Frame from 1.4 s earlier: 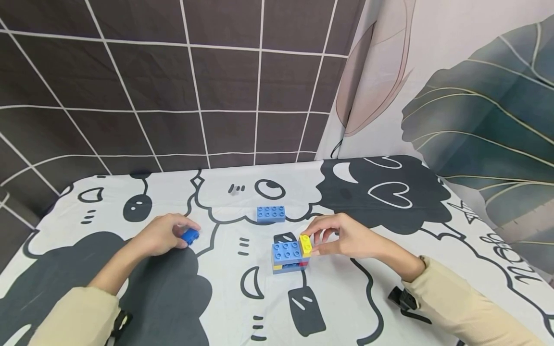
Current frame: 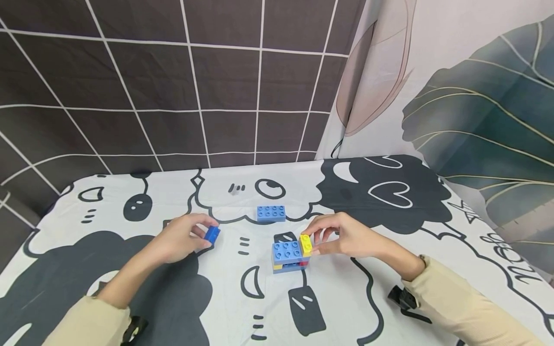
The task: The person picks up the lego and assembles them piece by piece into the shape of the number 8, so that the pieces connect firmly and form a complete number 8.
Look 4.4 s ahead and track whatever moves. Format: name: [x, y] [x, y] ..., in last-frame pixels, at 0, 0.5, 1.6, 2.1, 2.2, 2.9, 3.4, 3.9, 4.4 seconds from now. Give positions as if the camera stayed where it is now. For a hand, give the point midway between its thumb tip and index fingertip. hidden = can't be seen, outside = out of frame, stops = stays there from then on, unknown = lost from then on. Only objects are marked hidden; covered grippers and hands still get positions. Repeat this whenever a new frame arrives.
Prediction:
small dark blue lego brick: [212, 235] [226, 234] [261, 242] [277, 245] stops
left hand: [216, 237] [229, 238] [265, 244] [281, 247] stops

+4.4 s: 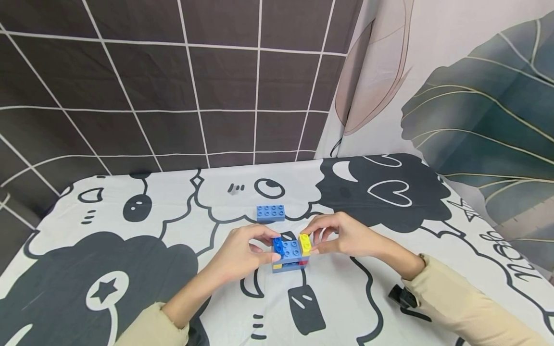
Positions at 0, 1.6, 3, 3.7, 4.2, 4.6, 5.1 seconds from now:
long light blue lego brick: [271, 213] [271, 213] [274, 215] [278, 218] [285, 220] [289, 216] [293, 218]
right hand: [311, 245] [299, 224] [287, 216] [291, 221] [298, 221] [303, 217] [310, 219]

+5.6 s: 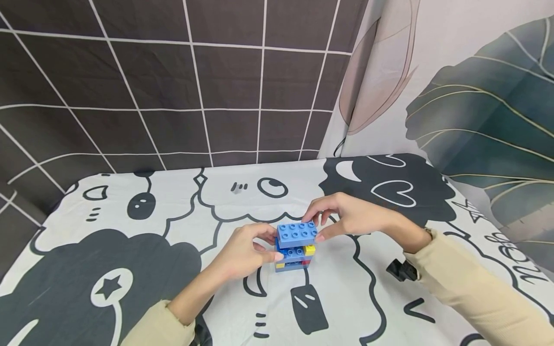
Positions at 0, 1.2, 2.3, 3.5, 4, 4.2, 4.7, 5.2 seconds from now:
small yellow lego brick: [310, 250] [310, 250] [310, 250] [310, 250] [310, 250] [310, 250] [308, 249] [299, 223]
small dark blue lego brick: [282, 251] [284, 254] [282, 257] [282, 257] [282, 257] [282, 257] [282, 252] [277, 225]
long light blue lego brick: [297, 234] [295, 238] [296, 239] [295, 240] [295, 240] [296, 240] [295, 235] [288, 212]
multicolored lego stack: [293, 260] [293, 260] [293, 260] [293, 260] [293, 260] [293, 260] [293, 260] [290, 245]
left hand: [284, 248] [285, 247] [288, 243] [287, 244] [287, 244] [287, 244] [283, 236] [274, 222]
right hand: [313, 235] [312, 240] [312, 239] [313, 240] [314, 239] [314, 239] [314, 234] [309, 215]

